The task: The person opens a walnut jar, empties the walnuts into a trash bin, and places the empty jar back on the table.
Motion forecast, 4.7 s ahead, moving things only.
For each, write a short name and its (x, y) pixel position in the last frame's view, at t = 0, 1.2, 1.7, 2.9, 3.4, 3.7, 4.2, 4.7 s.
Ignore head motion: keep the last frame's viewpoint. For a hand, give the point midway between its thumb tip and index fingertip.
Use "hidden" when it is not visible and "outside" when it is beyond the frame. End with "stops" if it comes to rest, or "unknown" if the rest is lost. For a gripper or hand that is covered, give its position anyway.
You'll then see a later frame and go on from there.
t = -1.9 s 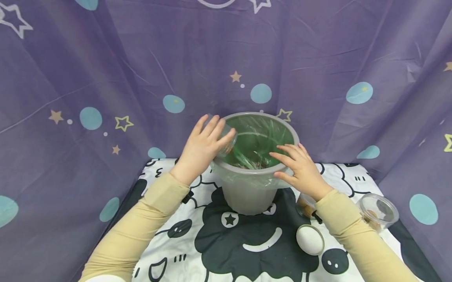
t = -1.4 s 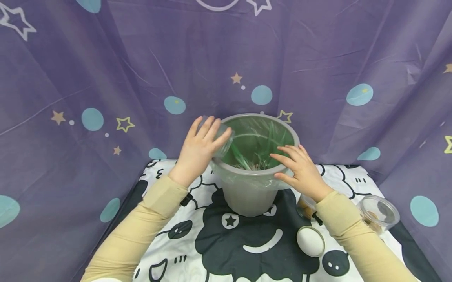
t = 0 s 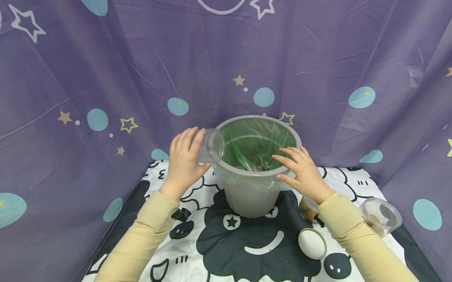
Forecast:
small clear glass jar: (209, 146) (201, 157) (198, 162) (190, 184) (191, 188) (190, 191) (186, 193) (184, 192)
left hand: (202, 146) (196, 157) (193, 162) (184, 184) (186, 188) (184, 191) (181, 193) (178, 191)

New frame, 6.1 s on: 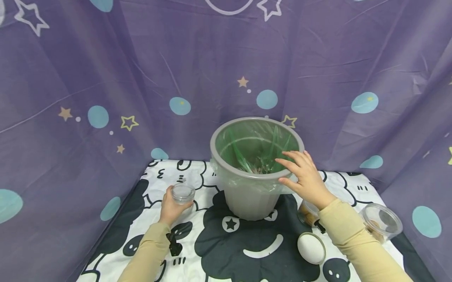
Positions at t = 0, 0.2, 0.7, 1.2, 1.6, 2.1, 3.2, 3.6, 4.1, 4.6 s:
small clear glass jar: (183, 197) (183, 197) (178, 202) stops
left hand: (177, 194) (177, 195) (170, 201) (168, 203) (168, 203) (166, 203) (168, 196) (184, 200) (203, 209) (222, 214)

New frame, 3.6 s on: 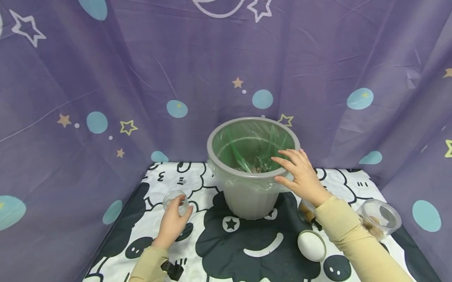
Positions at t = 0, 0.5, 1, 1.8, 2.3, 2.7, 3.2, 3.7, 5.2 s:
large clear plastic walnut jar: (376, 221) (376, 221) (376, 221) (376, 221) (376, 221) (376, 221) (366, 226) (366, 225) (335, 216)
clear plastic screw lid: (381, 214) (381, 214) (381, 214) (381, 214) (381, 214) (381, 214) (380, 216) (380, 215) (343, 208)
left hand: (183, 201) (201, 209) (221, 214) (241, 223) (245, 225) (245, 226) (255, 227) (268, 224) (285, 223)
right hand: (267, 167) (268, 166) (291, 175) (362, 197) (403, 212) (394, 226) (374, 226) (368, 227) (343, 222)

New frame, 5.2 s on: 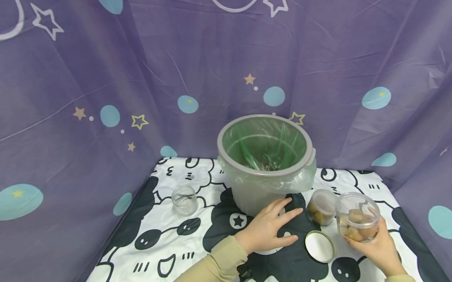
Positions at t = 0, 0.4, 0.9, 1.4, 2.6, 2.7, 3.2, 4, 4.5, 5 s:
large clear plastic walnut jar: (357, 219) (330, 226) (307, 232) (303, 236) (297, 239) (297, 238) (295, 238) (294, 232) (294, 233) (293, 238)
clear plastic screw lid: (358, 210) (326, 217) (300, 225) (296, 231) (290, 232) (290, 231) (289, 230) (287, 223) (287, 224) (284, 230)
left hand: (294, 223) (299, 226) (301, 234) (304, 237) (299, 235) (299, 235) (298, 233) (294, 221) (293, 223) (286, 237)
right hand: (353, 224) (325, 230) (303, 233) (298, 237) (290, 237) (290, 238) (288, 237) (286, 231) (287, 234) (289, 237)

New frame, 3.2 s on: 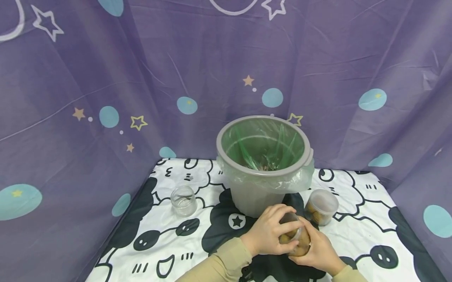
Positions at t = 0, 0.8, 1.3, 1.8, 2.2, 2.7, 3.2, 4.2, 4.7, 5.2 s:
clear plastic screw lid: (287, 229) (285, 222) (285, 223) (282, 229) (281, 232) (282, 233) stops
left hand: (296, 233) (293, 220) (291, 223) (284, 237) (282, 238) (283, 239) (283, 240) (284, 232) (284, 241) (280, 244)

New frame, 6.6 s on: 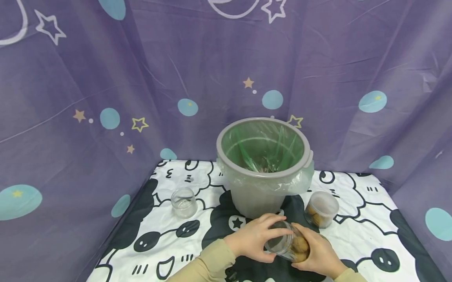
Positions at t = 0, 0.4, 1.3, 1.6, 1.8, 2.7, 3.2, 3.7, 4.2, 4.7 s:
clear plastic screw lid: (279, 237) (279, 239) (277, 237) (276, 239) (276, 239) (275, 240) (274, 239) (272, 238) (269, 236) (265, 236)
left hand: (279, 244) (279, 244) (279, 236) (278, 247) (277, 248) (277, 244) (276, 243) (273, 238) (272, 236) (267, 237)

